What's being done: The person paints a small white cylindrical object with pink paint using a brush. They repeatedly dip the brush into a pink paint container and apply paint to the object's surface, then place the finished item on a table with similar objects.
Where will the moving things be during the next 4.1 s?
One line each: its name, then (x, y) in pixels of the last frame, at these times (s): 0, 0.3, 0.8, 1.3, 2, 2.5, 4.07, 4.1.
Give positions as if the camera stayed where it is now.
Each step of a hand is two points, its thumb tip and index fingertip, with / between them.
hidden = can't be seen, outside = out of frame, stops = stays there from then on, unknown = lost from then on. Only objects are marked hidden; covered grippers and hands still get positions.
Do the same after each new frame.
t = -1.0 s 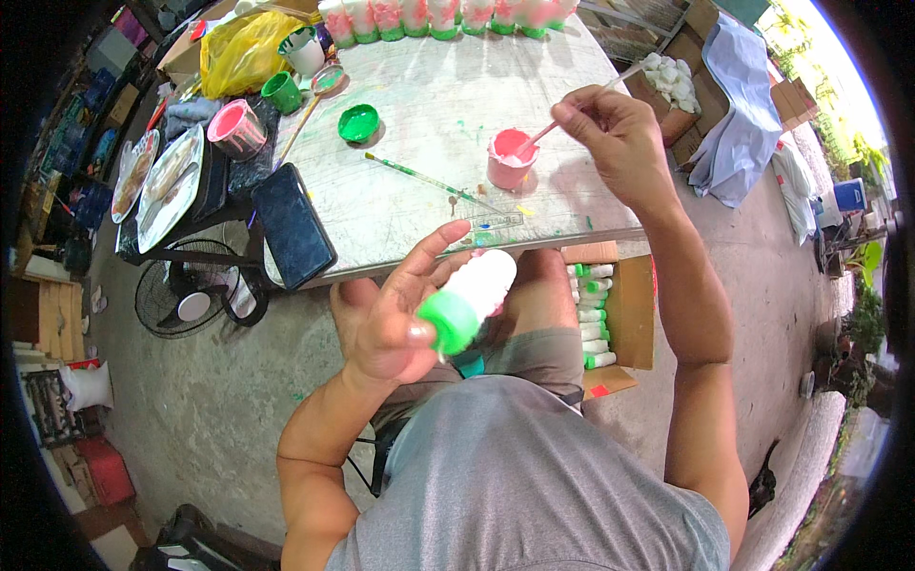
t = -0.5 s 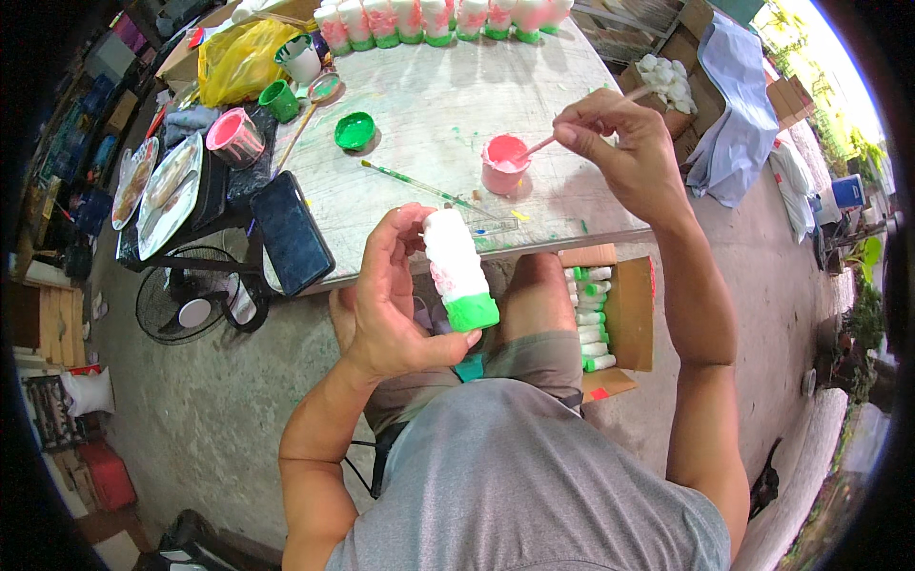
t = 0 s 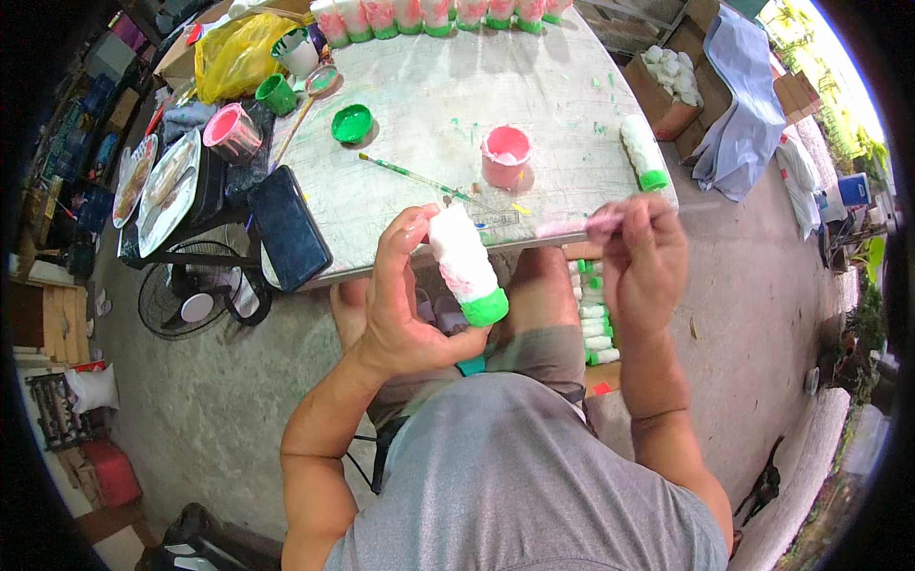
white cylindrical candle with green base: (466, 264) (466, 269) (463, 268) (468, 273) (472, 278) (480, 287) (493, 298) (494, 299)
pink paintbrush with clear handle: (626, 218) (594, 310) (585, 313) (587, 300) (593, 294) (599, 266) (616, 286) (618, 289)
left hand: (482, 311)/(422, 216) (482, 309)/(428, 228) (485, 312)/(415, 220) (483, 313)/(426, 228) (487, 322)/(429, 234) (493, 333)/(433, 239) (500, 349)/(455, 245) (501, 348)/(457, 246)
right hand: (631, 213)/(621, 207) (577, 309)/(583, 293) (570, 309)/(582, 298) (585, 302)/(582, 291) (584, 290)/(583, 282) (597, 265)/(591, 261) (606, 286)/(603, 279) (603, 289)/(601, 281)

